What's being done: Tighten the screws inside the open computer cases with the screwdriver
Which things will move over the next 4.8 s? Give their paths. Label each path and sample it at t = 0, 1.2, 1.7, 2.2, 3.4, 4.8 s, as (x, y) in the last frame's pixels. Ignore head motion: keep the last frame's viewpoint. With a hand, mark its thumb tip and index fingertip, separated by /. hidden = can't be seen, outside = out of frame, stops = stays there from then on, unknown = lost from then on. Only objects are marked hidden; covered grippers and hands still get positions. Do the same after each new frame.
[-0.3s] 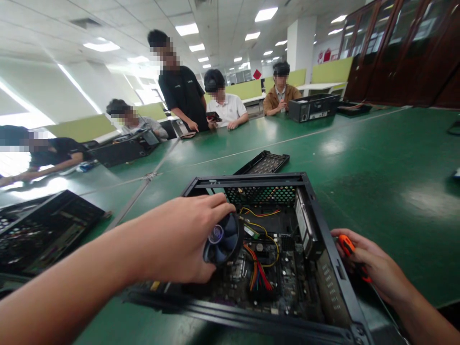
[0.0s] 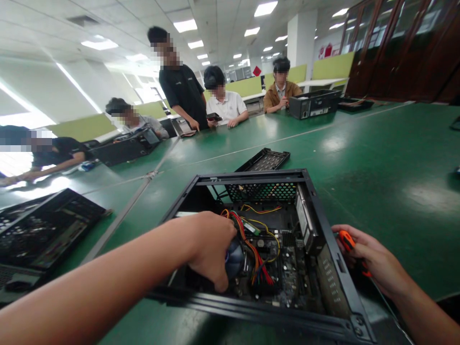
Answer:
orange and black screwdriver: (356, 255) (241, 199) (234, 213) (238, 219) (220, 253) (177, 258)
left hand: (223, 292)/(232, 254) (143, 281)/(171, 261) (136, 281)/(152, 269) (136, 281)/(150, 269) (137, 280)/(151, 271) (137, 282)/(150, 276)
right hand: (347, 253)/(332, 232) (248, 204)/(243, 187) (238, 213)/(230, 206) (234, 227)/(240, 215) (224, 257)/(214, 250) (172, 271)/(166, 256)

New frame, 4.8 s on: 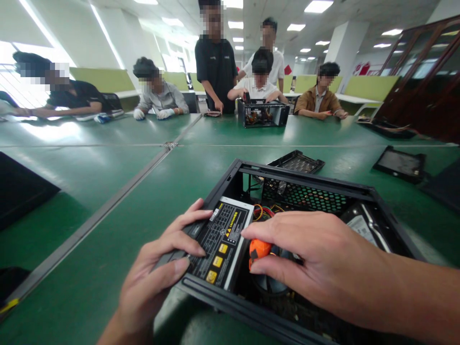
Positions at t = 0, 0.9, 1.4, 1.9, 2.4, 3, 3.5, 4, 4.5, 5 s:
orange and black screwdriver: (258, 252) (265, 205) (266, 212) (355, 287) outside (365, 312) (255, 275) (331, 267) (318, 248) (319, 248)
black CPU cooler fan: (272, 273) (272, 273) (272, 273) (272, 273) (298, 269) (358, 259) hidden hidden hidden hidden
black computer case with yellow-labelled power supply: (295, 259) (295, 259) (295, 259) (334, 280) (314, 266) (284, 284) (95, 279) outside stops
left hand: (186, 264)/(200, 260) (187, 266)/(199, 262) (189, 272)/(203, 263) (240, 265)/(248, 243) unknown
right hand: (256, 268)/(241, 245) (270, 204)/(256, 190) (259, 218)/(268, 211) unknown

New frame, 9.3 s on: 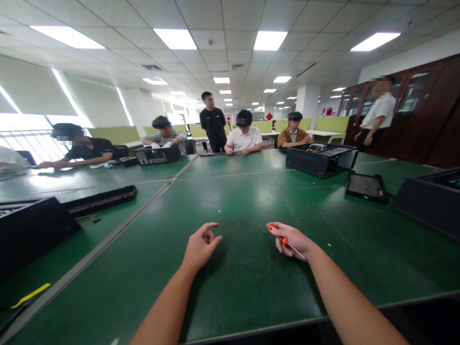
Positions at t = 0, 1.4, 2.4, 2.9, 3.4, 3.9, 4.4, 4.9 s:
left hand: (222, 235)/(221, 236) (224, 237)/(220, 243) (224, 237)/(220, 243) (220, 232)/(217, 246) stops

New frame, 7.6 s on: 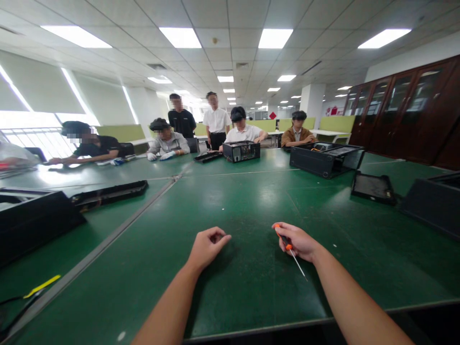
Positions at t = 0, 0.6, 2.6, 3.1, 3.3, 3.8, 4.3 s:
orange and black screwdriver: (288, 246) (288, 247) hidden hidden hidden (332, 200) (312, 205)
black computer case with white-labelled power supply: (433, 202) (433, 202) (353, 227) (269, 232) (236, 240) (241, 240) (241, 240)
teal CPU cooler fan: hidden hidden (349, 189) (349, 189) (349, 189) (271, 194) (274, 197)
left hand: (230, 236)/(226, 241) (228, 236)/(226, 236) (330, 230)/(328, 216) (218, 230)/(229, 221) (189, 218)/(195, 209) (277, 211)/(263, 198) (273, 218)/(269, 195)

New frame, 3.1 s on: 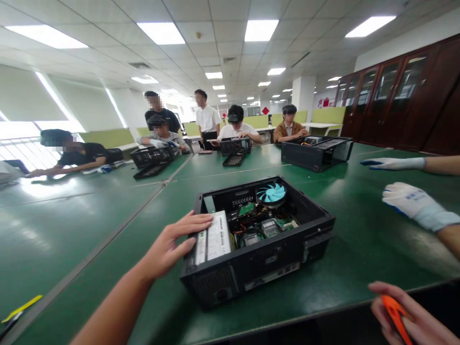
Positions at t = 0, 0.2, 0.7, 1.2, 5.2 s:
orange and black screwdriver: hidden hidden (314, 199) (300, 202) (234, 228)
black computer case with white-labelled power supply: (255, 235) (223, 245) (226, 248) stops
teal CPU cooler fan: (272, 194) (272, 194) (254, 196) (256, 201) (218, 247)
left hand: (198, 239)/(211, 228) (166, 229)/(176, 218) (262, 212)/(250, 200) (259, 220)/(255, 196) (146, 251)/(159, 245)

